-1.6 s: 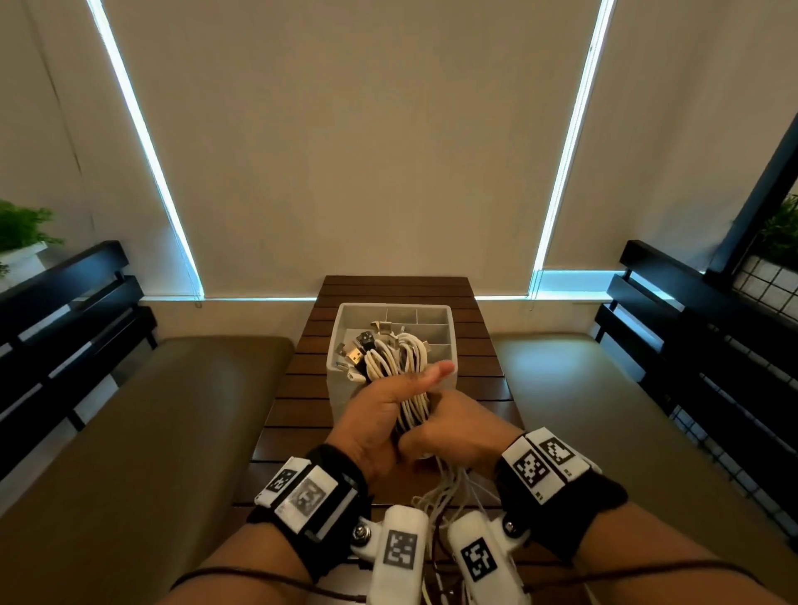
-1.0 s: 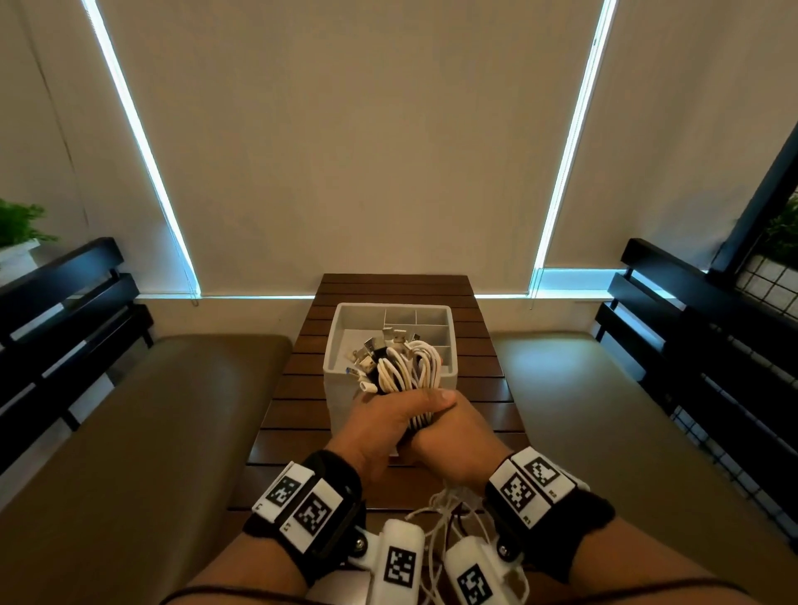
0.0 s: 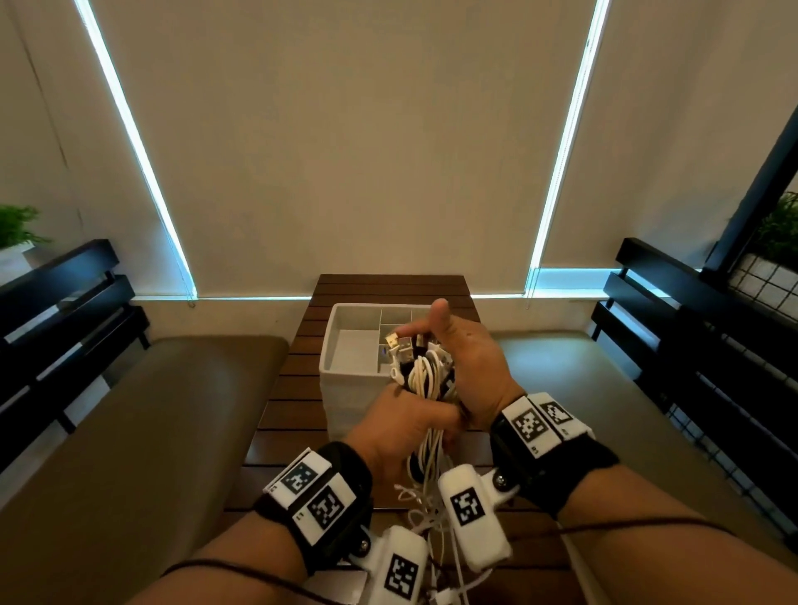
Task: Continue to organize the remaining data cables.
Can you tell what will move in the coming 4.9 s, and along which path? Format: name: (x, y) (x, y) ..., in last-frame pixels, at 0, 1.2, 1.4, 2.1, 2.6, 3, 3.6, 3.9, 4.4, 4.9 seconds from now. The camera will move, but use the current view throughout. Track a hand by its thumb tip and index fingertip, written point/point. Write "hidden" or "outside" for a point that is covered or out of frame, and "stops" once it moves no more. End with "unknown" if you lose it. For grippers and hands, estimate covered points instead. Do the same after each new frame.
bundle of white and black data cables: (424, 393) (392, 369) (397, 372) (399, 366) (391, 363) (383, 362) (379, 371) (385, 364) (382, 353) (367, 362)
left hand: (462, 423)/(468, 411) (428, 375)/(435, 341) (435, 379)/(445, 350) (447, 375)/(435, 363) (434, 364)/(422, 357) (407, 347)/(400, 352) (411, 352)/(392, 370) (420, 355)/(403, 358) (416, 341)/(407, 333) (402, 347)/(394, 338)
right hand: (441, 301)/(396, 331) (389, 445)/(376, 407) (391, 448)/(374, 423) (408, 410)/(394, 396) (395, 405)/(402, 370) (387, 441)/(405, 383) (432, 441)/(456, 432) (445, 433)/(448, 409) (387, 388)/(371, 421) (382, 437)/(407, 463)

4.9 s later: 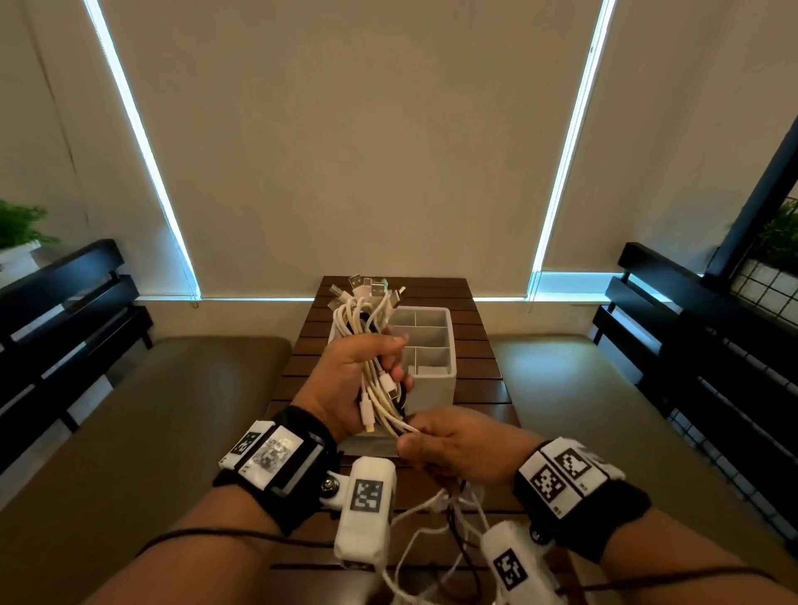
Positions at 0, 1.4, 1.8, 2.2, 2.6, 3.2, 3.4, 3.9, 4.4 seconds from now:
bundle of white and black data cables: (374, 362) (406, 398) (412, 407) (396, 374) (407, 366) (389, 373) (391, 382) (383, 380) (391, 395)
left hand: (409, 347)/(401, 339) (436, 416)/(447, 393) (447, 420)/(451, 397) (421, 374)/(422, 376) (436, 383)/(436, 369) (418, 379)/(418, 373) (421, 392)/(421, 384) (409, 389)/(412, 380) (422, 387)/(416, 396)
right hand: (389, 436)/(413, 462) (436, 391)/(439, 354) (444, 371)/(460, 352) (402, 389)/(436, 382) (386, 462)/(381, 443) (397, 426)/(421, 412) (424, 385)/(435, 293) (424, 361)/(437, 346) (426, 377)/(455, 395)

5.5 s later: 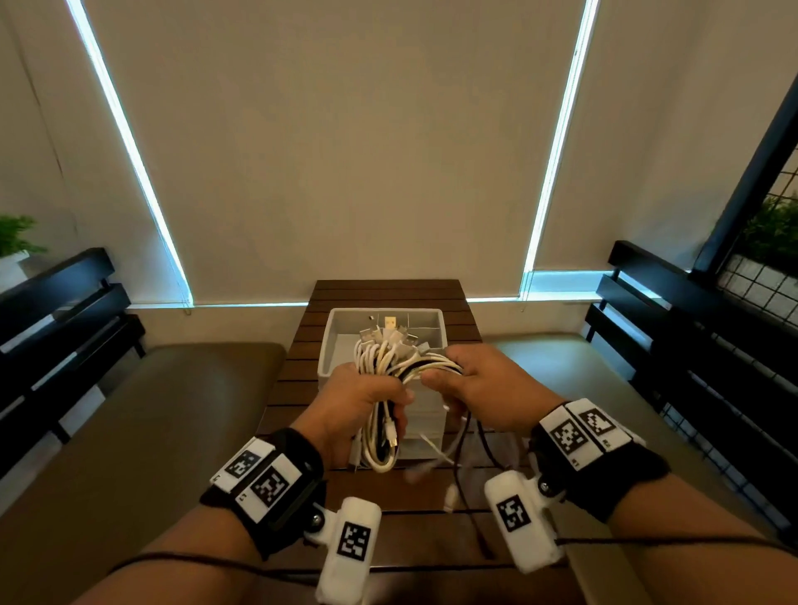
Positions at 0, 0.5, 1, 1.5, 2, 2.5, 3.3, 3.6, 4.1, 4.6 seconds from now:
bundle of white and black data cables: (384, 393) (381, 385) (403, 389) (404, 390) (397, 395) (401, 386) (377, 363) (373, 367) (367, 357) (375, 372)
left hand: (408, 402)/(404, 403) (406, 379)/(407, 389) (435, 396)/(435, 372) (439, 405)/(435, 368) (429, 407)/(432, 373) (427, 398)/(433, 367) (406, 363)/(407, 362) (399, 365)/(407, 363) (394, 357)/(399, 358) (407, 369)/(407, 366)
right hand: (419, 374)/(426, 391) (429, 339)/(405, 374) (440, 346)/(408, 347) (426, 358)/(399, 358) (419, 376)/(425, 368) (409, 367)/(428, 361) (413, 437)/(399, 410) (395, 423)/(393, 389) (401, 426)/(387, 417) (393, 400)/(376, 379)

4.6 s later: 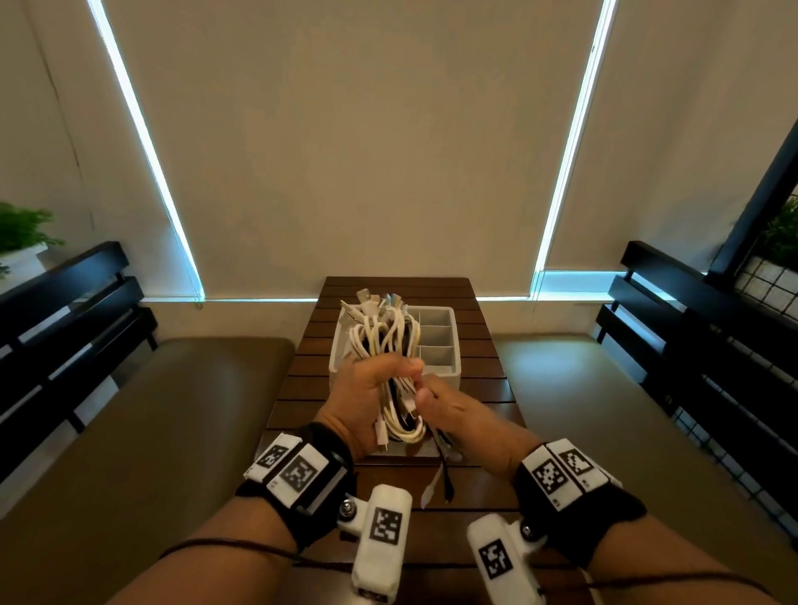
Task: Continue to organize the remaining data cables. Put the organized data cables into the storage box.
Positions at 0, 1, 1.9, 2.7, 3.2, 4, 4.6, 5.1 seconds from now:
bundle of white and black data cables: (390, 369) (414, 370) (381, 361) (414, 392) (399, 366) (395, 392) (418, 406) (412, 399)
left hand: (422, 367)/(422, 363) (453, 383)/(441, 350) (408, 359)/(401, 340) (440, 409)/(447, 384) (423, 380)/(421, 347) (419, 407)/(421, 396) (448, 418)/(460, 398) (439, 405)/(448, 392)
right hand: (409, 398)/(390, 376) (406, 434)/(390, 397) (427, 424)/(417, 441) (445, 408)/(436, 405) (424, 468)/(432, 418) (440, 386)/(444, 408) (436, 418)/(429, 409) (435, 395)/(427, 410)

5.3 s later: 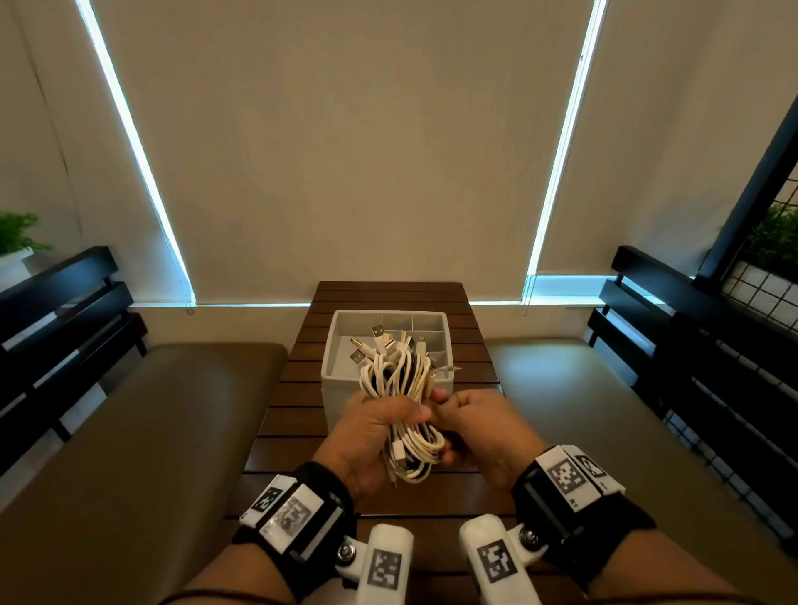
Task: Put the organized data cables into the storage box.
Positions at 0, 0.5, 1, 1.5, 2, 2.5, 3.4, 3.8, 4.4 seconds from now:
bundle of white and black data cables: (403, 407) (382, 397) (376, 401) (391, 399) (399, 406) (388, 421) (337, 460) (334, 483) (333, 540)
white storage box with compartments: (387, 364) (387, 364) (387, 364) (387, 364) (387, 364) (387, 364) (385, 367) (386, 393) (380, 450)
clear plastic drawer: hidden hidden hidden hidden hidden hidden (381, 402) (381, 402) (374, 512)
left hand: (430, 415)/(440, 396) (409, 409)/(400, 385) (405, 414)/(394, 374) (415, 408)/(416, 383) (424, 421)/(423, 385) (413, 437)/(414, 403) (363, 457)/(362, 456) (361, 471)/(361, 472) (346, 511)/(354, 509)
right hand: (421, 405)/(432, 418) (422, 438)/(432, 406) (418, 424)/(419, 393) (420, 405)/(424, 405) (422, 403)/(431, 402) (416, 402)/(413, 421) (432, 337)/(438, 341) (446, 374)/(446, 373) (452, 432)/(453, 424)

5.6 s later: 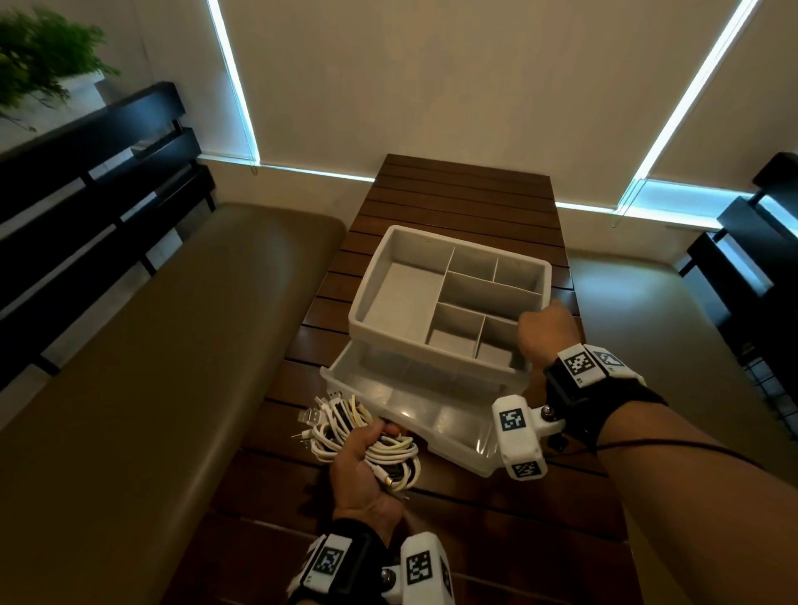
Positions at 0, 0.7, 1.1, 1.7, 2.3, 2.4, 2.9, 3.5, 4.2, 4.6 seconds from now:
bundle of white and black data cables: (359, 443) (381, 364) (434, 384) (431, 413) (425, 413) (424, 411) (425, 407) (423, 389) (425, 372) (425, 372)
clear plastic drawer: (414, 405) (430, 423) (430, 423) (430, 423) (430, 423) (430, 423) (430, 423) (427, 406) (433, 390) (433, 386)
left hand: (384, 423)/(390, 427) (408, 412)/(387, 357) (436, 392)/(459, 351) (413, 415)/(442, 376) (415, 427)/(448, 378) (414, 423)/(446, 370) (401, 425)/(398, 424) (394, 432)/(421, 395) (398, 391)/(412, 369) (380, 388)/(359, 300)
right hand: (533, 317)/(538, 308) (533, 317)/(540, 310) (534, 318)/(538, 311) (461, 329)/(486, 289) (428, 394)/(450, 340) (431, 392)/(450, 343) (437, 376)/(446, 345) (440, 389)/(450, 345) (450, 366)/(450, 342) (474, 423)/(547, 316)

